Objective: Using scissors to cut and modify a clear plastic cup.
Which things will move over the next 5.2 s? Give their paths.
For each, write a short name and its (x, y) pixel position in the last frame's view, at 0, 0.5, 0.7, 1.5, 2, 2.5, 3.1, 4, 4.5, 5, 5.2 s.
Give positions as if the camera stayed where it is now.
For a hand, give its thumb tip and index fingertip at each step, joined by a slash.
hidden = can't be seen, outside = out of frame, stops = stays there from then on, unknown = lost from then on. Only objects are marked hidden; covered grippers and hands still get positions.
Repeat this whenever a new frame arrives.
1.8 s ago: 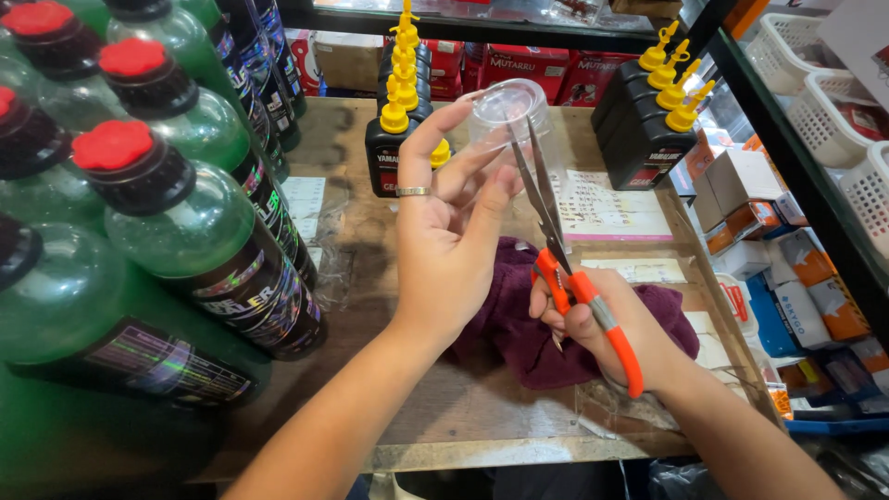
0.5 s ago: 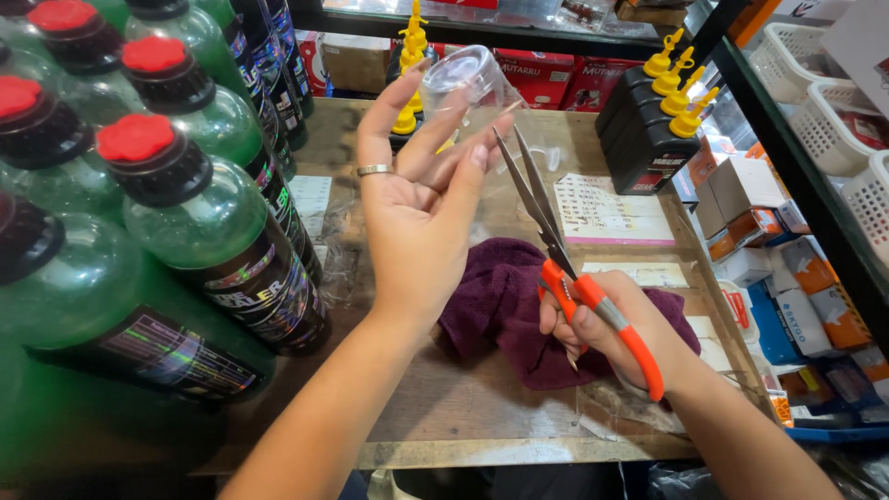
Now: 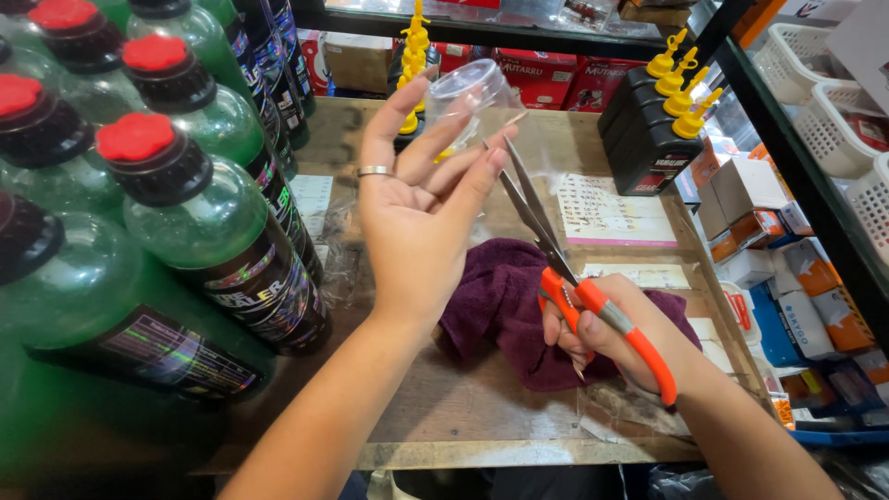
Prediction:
clear plastic cup: (472, 108) (507, 114) (512, 119) (515, 118) (525, 126) (510, 127) (500, 129) (494, 134) (496, 133) (464, 117) (519, 177)
orange-handled scissors: (563, 267) (575, 261) (578, 257) (570, 259) (576, 257) (566, 261) (560, 265) (559, 267) (560, 267) (600, 252) (734, 209)
left hand: (493, 170)/(421, 90) (518, 208)/(455, 83) (522, 202)/(458, 87) (515, 218)/(468, 87) (538, 215)/(479, 88) (527, 216)/(463, 94) (525, 218)/(456, 103) (530, 222)/(452, 113) (531, 224)/(453, 109) (443, 159)/(415, 74) (521, 200)/(503, 112)
right hand: (578, 316)/(556, 351) (593, 310)/(558, 345) (597, 304)/(558, 337) (578, 306)/(554, 334) (588, 300)/(558, 338) (579, 308)/(543, 341) (561, 321)/(545, 349) (568, 327)/(552, 356) (568, 329)/(552, 358) (639, 325)/(570, 295) (689, 240)/(636, 233)

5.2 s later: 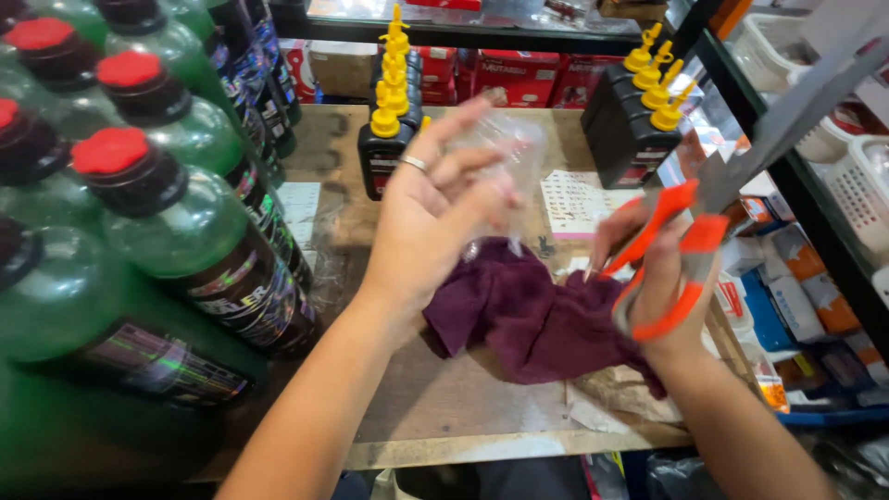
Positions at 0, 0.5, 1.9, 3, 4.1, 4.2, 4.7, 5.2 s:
clear plastic cup: (500, 169) (575, 251) (598, 250) (609, 239) (613, 233) (618, 232) (604, 242) (604, 251)
orange-handled scissors: (714, 192) (701, 182) (707, 181) (736, 168) (748, 174) (762, 174) (724, 179) (722, 175)
left hand: (502, 193)/(482, 106) (566, 258)/(585, 204) (588, 260)/(583, 223) (575, 264)/(580, 264) (564, 303)/(579, 284) (560, 279)/(562, 254) (565, 247)/(572, 211) (511, 206)/(496, 156)
right hand: (670, 225)/(621, 221) (599, 246)/(605, 192) (640, 210)/(615, 193) (670, 186)/(634, 182) (674, 184)/(650, 179) (687, 183)/(658, 175) (682, 182)/(633, 177) (689, 184)/(629, 182)

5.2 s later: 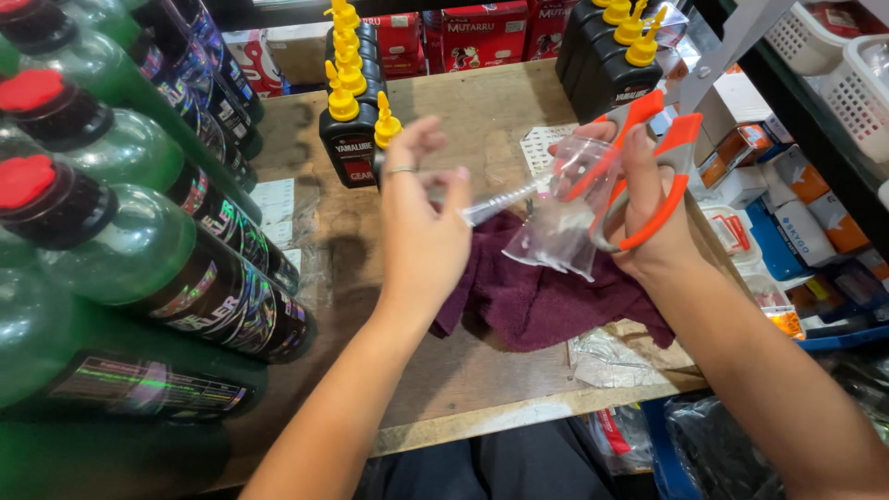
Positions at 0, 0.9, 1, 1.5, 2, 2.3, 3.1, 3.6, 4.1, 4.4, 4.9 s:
clear plastic cup: (567, 206) (577, 185) (580, 185) (567, 191) (567, 193) (573, 196) (298, 86) (311, 90) (313, 96) (317, 90) (316, 88)
orange-handled scissors: (679, 104) (685, 101) (684, 101) (661, 109) (665, 107) (677, 103) (507, 218) (506, 222) (509, 223) (509, 223) (517, 219)
left hand: (461, 173)/(436, 121) (549, 199)/(513, 165) (541, 223)/(506, 169) (497, 219)/(525, 205) (455, 187)/(531, 218) (524, 241)/(538, 222) (373, 124)/(352, 88) (383, 127)/(365, 91) (371, 123)/(346, 85) stops
right hand: (644, 119)/(587, 127) (646, 115)/(606, 141) (646, 117)/(603, 136) (634, 122)/(573, 143) (628, 128)/(580, 136) (637, 123)/(588, 132) (518, 268)/(534, 285) (513, 268)/(527, 285) (512, 269)/(530, 285) (515, 270)/(532, 286) (518, 262)/(542, 285)

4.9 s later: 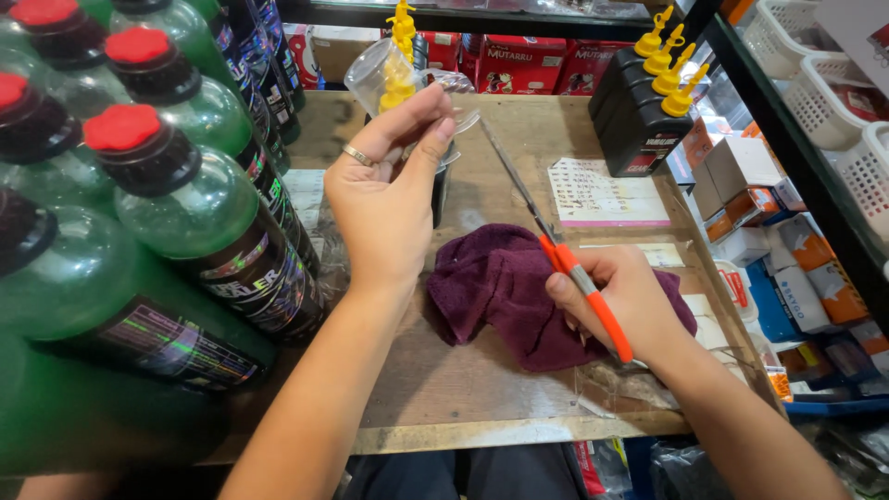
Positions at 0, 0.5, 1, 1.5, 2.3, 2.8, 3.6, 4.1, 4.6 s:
clear plastic cup: (403, 92) (397, 91) (401, 92) (400, 93) (406, 91) (400, 90) (400, 106) (435, 109) (489, 133)
orange-handled scissors: (553, 242) (552, 240) (556, 240) (553, 239) (554, 237) (555, 236) (557, 237) (559, 237) (570, 235)
left hand: (450, 131)/(434, 92) (446, 131)/(430, 91) (447, 131)/(431, 92) (445, 130)/(427, 92) (450, 133)/(438, 96) (446, 133)/(431, 96) (454, 137)/(456, 100) (490, 160)/(488, 111) (524, 188)/(524, 130)
right hand: (549, 283)/(568, 308) (550, 289)/(567, 310) (553, 287)/(572, 307) (552, 289)/(568, 301) (560, 287)/(570, 299) (557, 287)/(556, 278) (566, 289)/(574, 299) (584, 273)/(562, 306) (597, 271)/(562, 297)

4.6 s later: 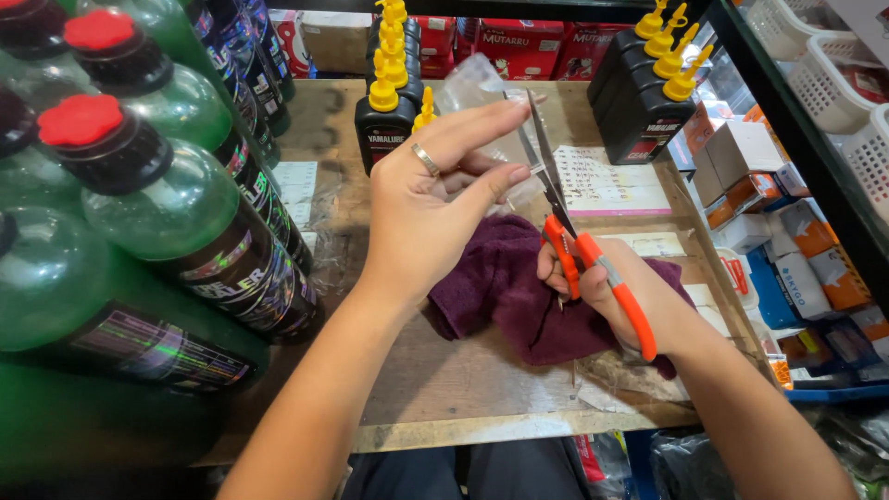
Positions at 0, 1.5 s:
clear plastic cup: (481, 118) (478, 85)
left hand: (518, 175)/(517, 114) (526, 180)/(505, 79)
right hand: (596, 262)/(559, 289) (605, 278)/(570, 293)

